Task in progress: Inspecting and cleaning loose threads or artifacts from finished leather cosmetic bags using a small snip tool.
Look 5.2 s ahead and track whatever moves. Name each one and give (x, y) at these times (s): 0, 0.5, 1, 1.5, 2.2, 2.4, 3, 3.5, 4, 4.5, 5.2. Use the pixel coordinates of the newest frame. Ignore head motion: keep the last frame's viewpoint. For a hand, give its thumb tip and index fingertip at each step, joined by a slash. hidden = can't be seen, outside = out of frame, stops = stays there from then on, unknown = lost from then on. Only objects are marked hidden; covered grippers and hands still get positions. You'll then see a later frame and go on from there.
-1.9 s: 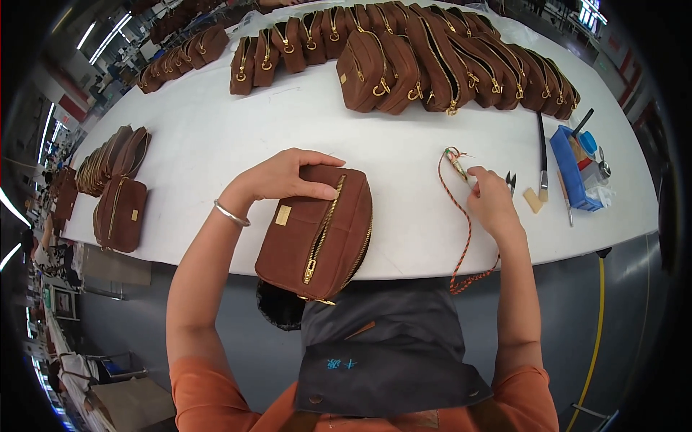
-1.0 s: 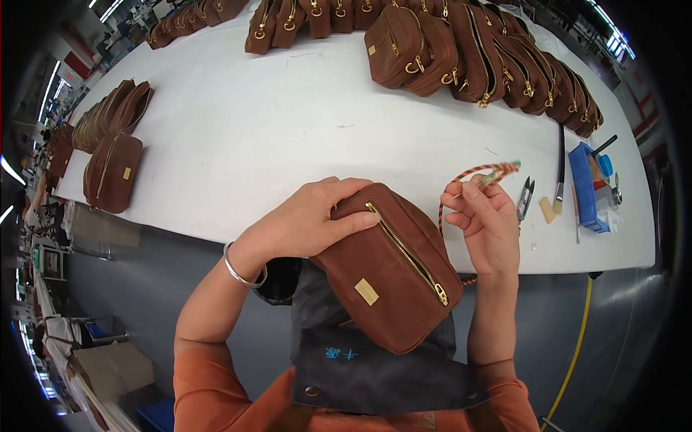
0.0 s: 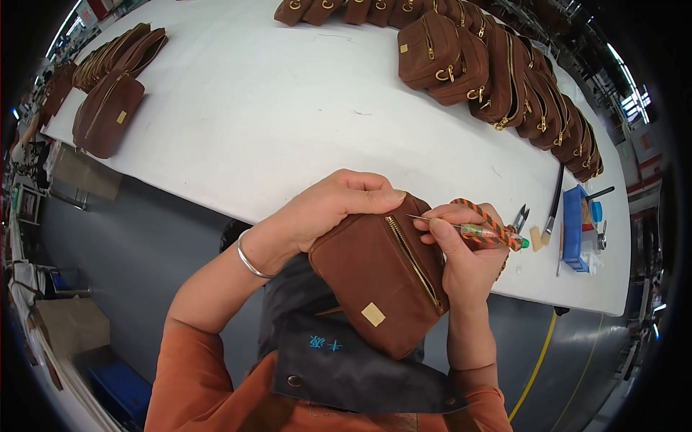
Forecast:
brown leather zip bag: (378, 275) (378, 279) (380, 281) (377, 282) (380, 281) (380, 283) (378, 283) (379, 283) (384, 281) (385, 281) (170, 79)
awl with braided cord: (476, 231) (469, 234) (470, 235) (454, 267) (465, 239) (465, 236) (464, 248) (423, 281) (469, 260) (451, 247) (522, 221)
left hand: (396, 186)/(401, 210) (398, 193)/(401, 211) (402, 199)/(396, 218) (400, 204)/(392, 220) (401, 197)/(392, 227) (405, 202)/(391, 230) (406, 206)/(389, 232) (404, 201)/(404, 221) (403, 195)/(403, 225) (404, 199)/(400, 225) (128, 99)/(126, 111)
right hand: (431, 222)/(440, 221) (421, 228)/(436, 225) (418, 232)/(429, 225) (407, 241)/(416, 236) (420, 232)/(432, 233) (419, 235)/(429, 230) (411, 240)/(414, 231) (398, 229)/(412, 242) (422, 243)/(430, 240) (409, 229)/(413, 225) (498, 209)/(501, 211)

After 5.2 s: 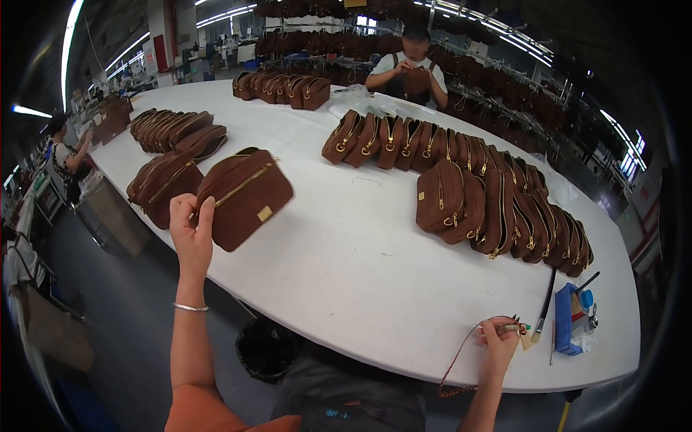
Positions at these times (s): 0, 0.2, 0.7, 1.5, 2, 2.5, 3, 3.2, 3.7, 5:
brown leather zip bag: (244, 198) (200, 198) stops
brown leather zip bag: (440, 198) (440, 198) (440, 198) (440, 198) (436, 204) (407, 204) (439, 280) (431, 293) (443, 294) (439, 289)
awl with braided cord: (507, 327) (499, 325) (501, 321) (486, 297) (486, 297) (492, 298) stops
left hand: (210, 201)/(205, 209) (194, 209)/(184, 214) (179, 209)/(167, 208) (302, 167)/(302, 148) (441, 186)/(456, 188) (426, 195)/(420, 176) (445, 303)/(450, 262) (416, 279)/(425, 261) (398, 299)/(426, 263) (402, 272)/(396, 253)
right hand: (488, 322)/(491, 322) (477, 323)/(480, 322) (480, 322)/(487, 316) (483, 308)/(489, 300) (477, 312)/(481, 305) (487, 302)/(493, 296) (446, 309)/(474, 268) (451, 316)/(461, 278) (467, 265)/(470, 245) (497, 297)/(500, 293)

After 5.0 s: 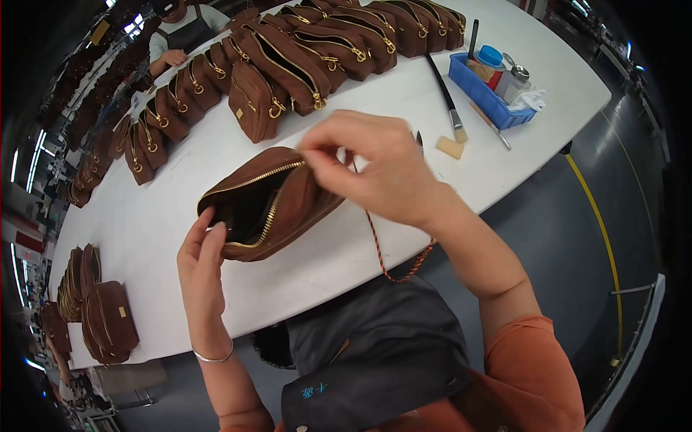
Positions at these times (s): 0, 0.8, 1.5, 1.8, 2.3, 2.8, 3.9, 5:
brown leather zip bag: (270, 203) (282, 201) (244, 178) (221, 190) (241, 225) (243, 243) (272, 267) (289, 257)
left hand: (219, 228)/(214, 209) (234, 235)/(249, 242) (214, 215)/(215, 193) (182, 208)/(184, 181) (196, 228)/(189, 215) (213, 241)/(188, 223) (249, 251)/(239, 269) (208, 284)/(215, 276)
right hand: (321, 157)/(318, 150) (461, 199)/(457, 192) (305, 187)/(299, 138) (276, 223)/(255, 170) (275, 215)/(232, 183) (259, 247)/(228, 228) (259, 249)/(253, 239) (407, 194)/(405, 189)

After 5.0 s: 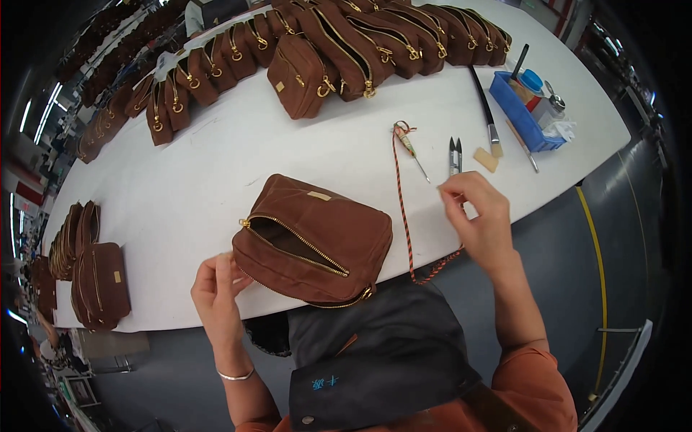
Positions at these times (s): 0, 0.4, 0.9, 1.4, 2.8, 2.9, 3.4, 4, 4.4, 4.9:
brown leather zip bag: (314, 242) (315, 239) (239, 165) (276, 192) (280, 213) (280, 213) (281, 213) (287, 209) (288, 201) (292, 197)
left hand: (224, 259)/(231, 251) (227, 229)/(262, 216) (248, 206)/(252, 173) (273, 216)/(292, 223) (290, 240)/(300, 223) (291, 240)/(300, 223) (295, 241)/(303, 223) (295, 233)/(298, 217) (312, 257)/(284, 238) (308, 248)/(308, 243)
right hand: (449, 197)/(448, 192) (493, 208)/(496, 205) (385, 204)/(385, 194) (342, 218)/(341, 210) (330, 247)/(334, 227) (330, 245)/(333, 227) (344, 239)/(343, 241) (352, 230)/(353, 239) (349, 228)/(348, 237) (409, 189)/(413, 167)

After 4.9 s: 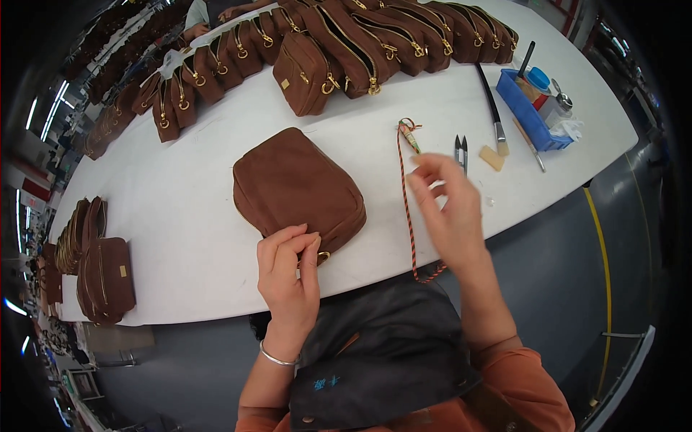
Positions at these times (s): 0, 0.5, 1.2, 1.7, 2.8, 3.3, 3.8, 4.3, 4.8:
brown leather zip bag: (298, 191) (301, 192) (299, 189) (297, 189) (300, 194) (292, 211) (288, 205) stops
metal thread snips: (461, 154) (469, 148) (339, 243) (336, 244) (341, 273) (365, 231) (362, 209) (332, 249) (317, 246)
left hand: (313, 243)/(313, 237) (314, 237)/(313, 237) (312, 238)/(311, 239) (317, 237)/(314, 239) (248, 196)/(247, 204) (268, 248)/(264, 252) (290, 252)/(272, 247) (292, 252)/(272, 251) (297, 257)/(281, 261)
right hand: (416, 185)/(420, 164) (481, 163)/(476, 133) (353, 258)/(347, 235) (357, 256)/(347, 233) (329, 285)/(331, 259) (348, 252)/(344, 211) (355, 220)/(352, 177) (327, 258)/(327, 232) (329, 256)/(323, 240)

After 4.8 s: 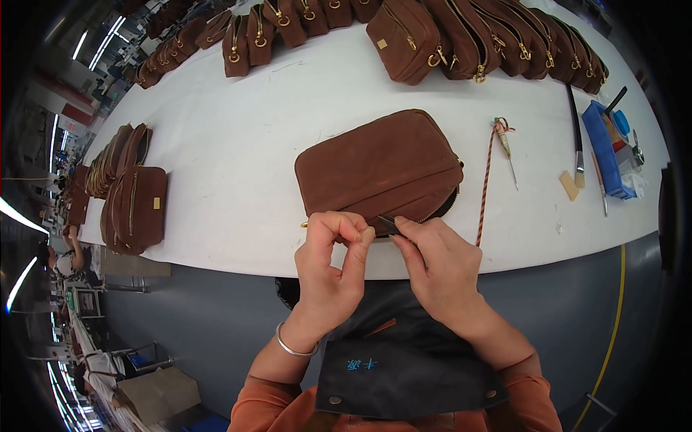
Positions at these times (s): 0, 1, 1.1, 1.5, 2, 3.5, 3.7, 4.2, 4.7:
brown leather zip bag: (378, 173) (375, 178) (376, 178) (380, 175) (384, 173) (376, 187) (378, 187) stops
metal thread snips: (393, 226) (421, 224) (420, 224) (413, 241) (414, 234) (413, 233) (416, 235) (427, 254) (408, 243)
left hand: (369, 232)/(352, 234) (360, 256)/(359, 243) (361, 245)/(361, 233) (354, 252)/(364, 241) (360, 247)/(356, 247) (366, 242)/(387, 237) (368, 244)/(388, 238) (371, 244)/(387, 239) (379, 247)/(393, 237)
right hand: (401, 239)/(402, 220) (393, 229)/(394, 241) (392, 229)/(389, 239) (388, 233)/(388, 231) (393, 232)/(390, 227) (412, 255)/(394, 228) (412, 253)/(396, 228) (413, 259)/(417, 222) (415, 253)/(412, 231)

